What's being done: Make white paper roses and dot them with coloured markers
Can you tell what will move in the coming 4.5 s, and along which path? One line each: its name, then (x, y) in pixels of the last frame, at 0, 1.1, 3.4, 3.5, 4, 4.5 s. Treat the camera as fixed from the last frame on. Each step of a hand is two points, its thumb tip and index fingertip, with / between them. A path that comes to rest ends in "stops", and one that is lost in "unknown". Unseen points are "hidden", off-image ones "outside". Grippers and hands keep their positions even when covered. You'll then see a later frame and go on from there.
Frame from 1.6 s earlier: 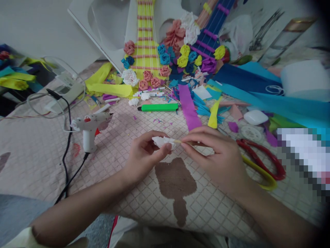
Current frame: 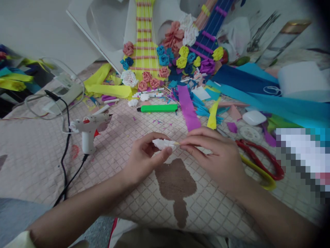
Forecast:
white paper rose: (164, 144) (163, 144) (156, 122) (157, 122) (159, 124) (163, 125)
thin wooden skewer: (192, 145) (191, 145) (201, 154) stops
left hand: (173, 149)/(170, 143) (171, 147)/(168, 142) (149, 118)/(154, 116) (150, 118)/(154, 116) (151, 118)/(155, 117) (164, 135)/(164, 122)

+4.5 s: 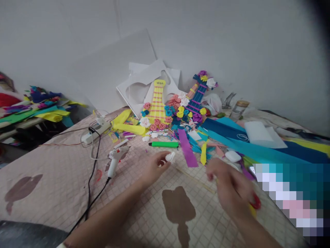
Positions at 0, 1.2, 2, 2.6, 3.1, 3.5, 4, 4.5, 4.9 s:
white paper rose: (170, 157) (181, 165) (182, 167) (182, 171) (183, 173) (181, 166) stops
left hand: (171, 164)/(171, 155) (182, 166)/(182, 159) (183, 169)/(180, 163) (180, 165)/(182, 166) (183, 169)/(183, 171) (181, 165)/(179, 167) (182, 168)/(180, 168) (183, 169)/(180, 169) (182, 171)/(181, 170)

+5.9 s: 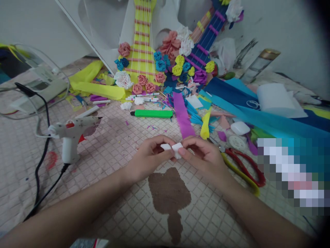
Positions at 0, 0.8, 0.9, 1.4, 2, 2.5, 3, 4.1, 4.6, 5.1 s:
white paper rose: (174, 148) (171, 143) (170, 141) (166, 139) (170, 148) (169, 154) (170, 155) (171, 155) (171, 155) (174, 151)
thin wooden skewer: hidden hidden (185, 156) (194, 137) (183, 148) (181, 150) (180, 151) (183, 151) stops
left hand: (178, 152)/(178, 150) (174, 145)/(172, 144) (172, 143)/(170, 141) (169, 140)/(168, 138) (175, 153)/(178, 149) (176, 156)/(181, 153) (176, 156)/(181, 153) (176, 157)/(182, 154) (176, 156)/(182, 154) (178, 156)/(182, 154)
right hand: (179, 150)/(181, 151) (180, 150)/(181, 150) (181, 157)/(183, 155) (194, 141)/(190, 139) (185, 149)/(181, 154) (182, 150)/(182, 154) (182, 151)/(182, 155) (179, 154)/(181, 156) (180, 154)/(182, 155) (181, 153)/(184, 153)

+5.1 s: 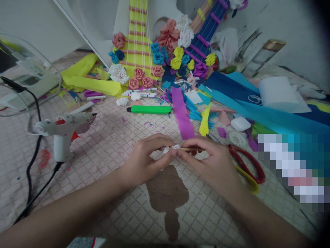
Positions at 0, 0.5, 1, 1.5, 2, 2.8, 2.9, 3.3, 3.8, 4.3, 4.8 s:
left hand: (175, 154)/(180, 152) (174, 151)/(179, 151) (176, 151)/(178, 152) (174, 152)/(175, 151) (179, 154)/(180, 151) (173, 152)/(176, 152) (174, 152)/(176, 152) (174, 146)/(176, 146) (170, 152)/(180, 149) (176, 151)/(176, 150) (177, 152)/(176, 153)

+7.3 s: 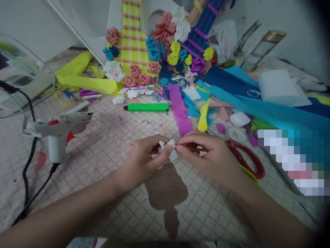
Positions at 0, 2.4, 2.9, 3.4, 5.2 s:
thin wooden skewer: (180, 146) (185, 140) (184, 140) (185, 139) hidden
white hot glue gun: (59, 130) hidden hidden (99, 146) (102, 151)
right hand: (178, 148)/(177, 151) (182, 142)/(179, 146) (181, 143)/(180, 146) (181, 142)/(178, 145) (178, 143)/(176, 146)

